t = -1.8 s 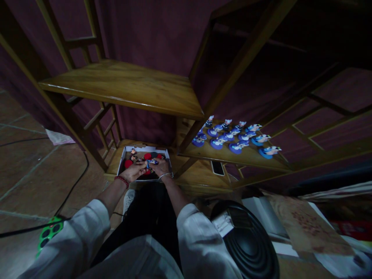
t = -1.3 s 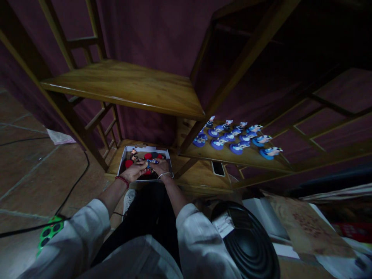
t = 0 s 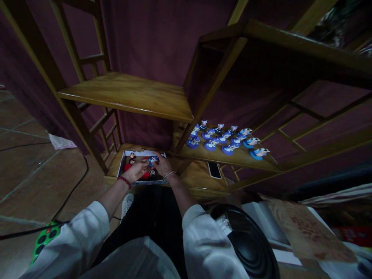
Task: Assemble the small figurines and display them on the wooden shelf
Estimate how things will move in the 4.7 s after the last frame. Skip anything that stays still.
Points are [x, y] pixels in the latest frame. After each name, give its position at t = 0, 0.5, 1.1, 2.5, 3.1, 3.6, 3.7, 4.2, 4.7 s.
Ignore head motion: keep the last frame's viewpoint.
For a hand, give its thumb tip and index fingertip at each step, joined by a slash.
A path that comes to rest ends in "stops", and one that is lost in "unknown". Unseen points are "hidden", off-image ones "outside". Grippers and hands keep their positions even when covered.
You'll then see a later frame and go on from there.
small figurine with light blue base: [153, 161] [154, 161] [155, 162] [172, 173] [187, 179] [201, 181] [203, 181] [221, 180] [236, 177]
left hand: [150, 163]/[150, 161] [152, 166]/[153, 161] [156, 168]/[156, 163] [175, 183]/[175, 178] [189, 187]/[187, 184] [201, 188]/[201, 182] [202, 188]/[203, 182] [219, 187]/[221, 180] [230, 185]/[237, 180]
right hand: [153, 163]/[151, 153] [156, 163]/[155, 156] [160, 164]/[157, 161] [175, 177]/[172, 174] [186, 186]/[185, 180] [200, 189]/[199, 182] [202, 188]/[201, 182] [220, 190]/[218, 183] [235, 186]/[233, 178]

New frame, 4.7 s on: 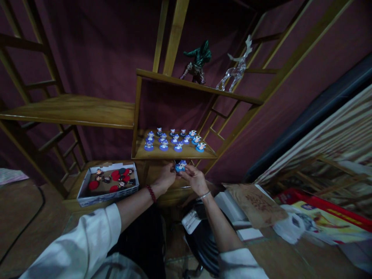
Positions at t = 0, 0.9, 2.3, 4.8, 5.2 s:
small figurine with light blue base: [181, 166] [191, 160] [192, 146] stops
left hand: [177, 174]/[181, 168] [188, 168]/[192, 163] [192, 156]/[195, 151] [194, 154]/[194, 146] [195, 154]/[194, 146]
right hand: [180, 173]/[181, 168] [191, 166]/[191, 161] [191, 150]/[191, 146] [197, 150]/[194, 137] [198, 151]/[195, 137]

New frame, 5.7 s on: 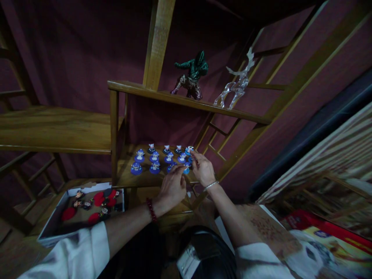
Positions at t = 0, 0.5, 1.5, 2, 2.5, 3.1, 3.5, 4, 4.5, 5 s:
left hand: [181, 178]/[190, 167] [147, 170]/[153, 158] [140, 166]/[135, 148] stops
right hand: [195, 160]/[189, 151] [160, 143]/[156, 139] [152, 149]/[151, 148] [149, 149]/[148, 147] [150, 149]/[148, 147] [161, 145]/[159, 139] [166, 151]/[163, 146] [167, 151]/[164, 149] [164, 150]/[162, 148] [164, 149]/[161, 145]

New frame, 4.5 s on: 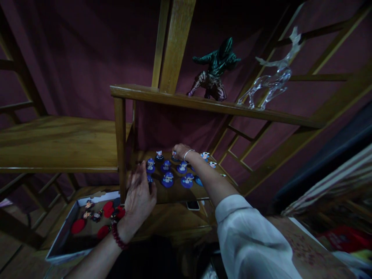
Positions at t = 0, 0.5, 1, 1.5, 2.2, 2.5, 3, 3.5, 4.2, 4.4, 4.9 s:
right hand: [175, 158]/[173, 156] [175, 157]/[172, 152] [169, 154]/[165, 152] [172, 163]/[164, 159] [168, 171]/[162, 164] [168, 171]/[163, 165] [163, 157]/[159, 149] [160, 158]/[157, 155] [161, 158]/[158, 155] [162, 158]/[158, 155] [170, 153]/[165, 149]

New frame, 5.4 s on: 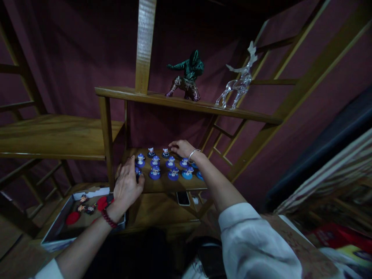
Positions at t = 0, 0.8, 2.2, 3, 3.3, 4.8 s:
left hand: [141, 174]/[136, 155] [147, 200]/[158, 185] [138, 199]/[137, 180] [138, 199]/[137, 181] [138, 199]/[138, 181] [136, 202]/[139, 182]
right hand: [172, 149]/[168, 147] [182, 172]/[176, 167] [140, 162]/[135, 155] [138, 162]/[133, 155] [141, 156]/[136, 149] [133, 171]/[131, 170]

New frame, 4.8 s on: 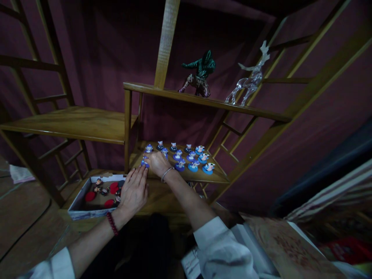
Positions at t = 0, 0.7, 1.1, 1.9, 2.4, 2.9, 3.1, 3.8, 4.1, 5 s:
left hand: [147, 184]/[150, 168] [145, 185]/[149, 169] [144, 186]/[149, 170] [152, 190]/[158, 176] [157, 186]/[162, 173] [157, 185]/[164, 172] [158, 186]/[164, 172] [145, 166]/[143, 150] [147, 162]/[148, 151] [149, 161]/[152, 156]
right hand: [145, 159]/[143, 158] [146, 162]/[144, 154] [147, 163]/[144, 153] [165, 164]/[161, 156] stops

